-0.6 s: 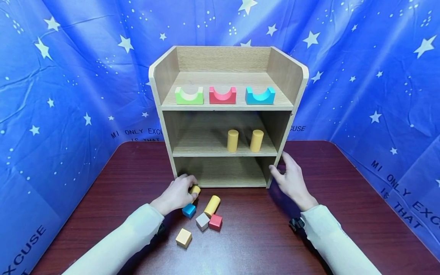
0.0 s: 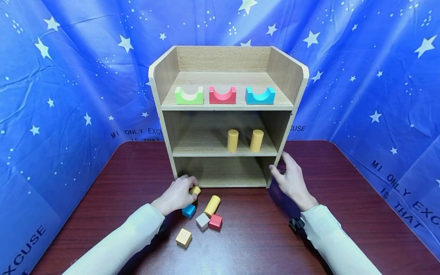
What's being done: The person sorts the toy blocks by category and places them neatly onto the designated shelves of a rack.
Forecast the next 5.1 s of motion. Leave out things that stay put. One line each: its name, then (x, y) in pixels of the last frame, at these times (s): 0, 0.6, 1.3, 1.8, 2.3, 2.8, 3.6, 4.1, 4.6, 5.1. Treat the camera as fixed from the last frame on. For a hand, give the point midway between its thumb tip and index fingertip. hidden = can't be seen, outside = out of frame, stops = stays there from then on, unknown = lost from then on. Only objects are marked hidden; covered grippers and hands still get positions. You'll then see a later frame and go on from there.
yellow cylinder block: (194, 192) (195, 192) (194, 192) (195, 193) (194, 190) (193, 186) (193, 184) (193, 182) (195, 180) (197, 179)
left hand: (199, 192) (200, 194) (199, 194) (199, 194) (199, 192) (199, 187) (198, 184) (198, 181) (200, 180) (203, 178)

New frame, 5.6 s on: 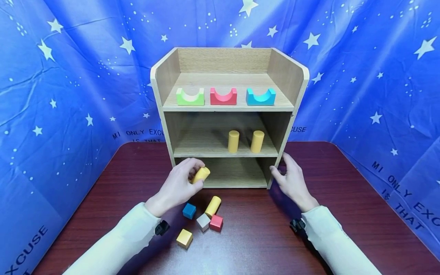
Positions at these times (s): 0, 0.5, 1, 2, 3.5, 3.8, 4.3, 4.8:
yellow cylinder block: (201, 176) (201, 172) (204, 166) (211, 151) (213, 142) stops
left hand: (205, 175) (207, 170) (210, 163) (214, 147) (216, 137) (216, 137) (214, 137) (210, 140)

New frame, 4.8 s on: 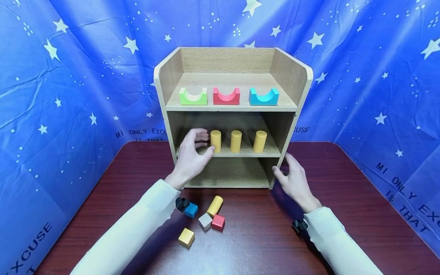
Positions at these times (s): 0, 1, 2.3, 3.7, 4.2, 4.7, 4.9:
left hand: (213, 140) (211, 156) (218, 178) (217, 195) (220, 198) (223, 201) (222, 203)

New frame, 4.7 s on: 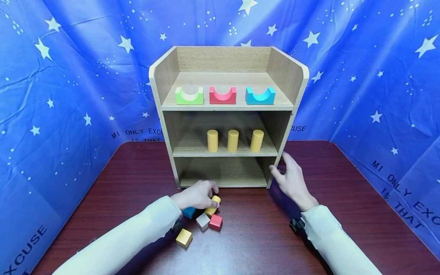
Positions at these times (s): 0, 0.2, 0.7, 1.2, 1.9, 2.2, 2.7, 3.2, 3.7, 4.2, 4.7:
yellow cylinder block: (212, 205) (212, 205) (213, 204) (213, 204) (212, 203) (210, 199) (208, 195) (206, 190) (202, 187) (198, 184) (194, 179)
left hand: (220, 201) (220, 203) (221, 201) (219, 204) (218, 202) (217, 198) (214, 194) (212, 189) (209, 186) (203, 182) (200, 177)

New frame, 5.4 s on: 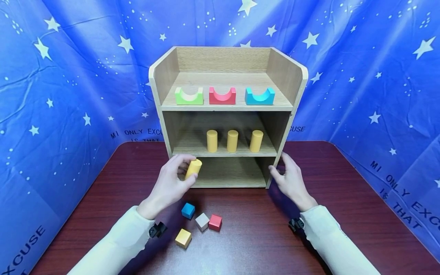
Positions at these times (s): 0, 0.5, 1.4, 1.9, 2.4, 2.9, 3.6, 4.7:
yellow cylinder block: (193, 170) (191, 158) (193, 143) stops
left hand: (198, 168) (196, 156) (195, 140) (196, 137) (195, 137) (195, 137) (193, 137) (191, 146)

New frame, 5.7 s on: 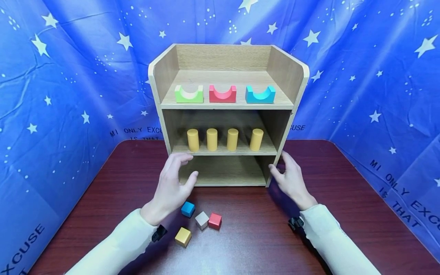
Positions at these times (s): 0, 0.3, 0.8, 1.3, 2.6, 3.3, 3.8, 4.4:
left hand: (196, 165) (201, 172) (206, 183) (205, 198) (194, 231) (191, 242) stops

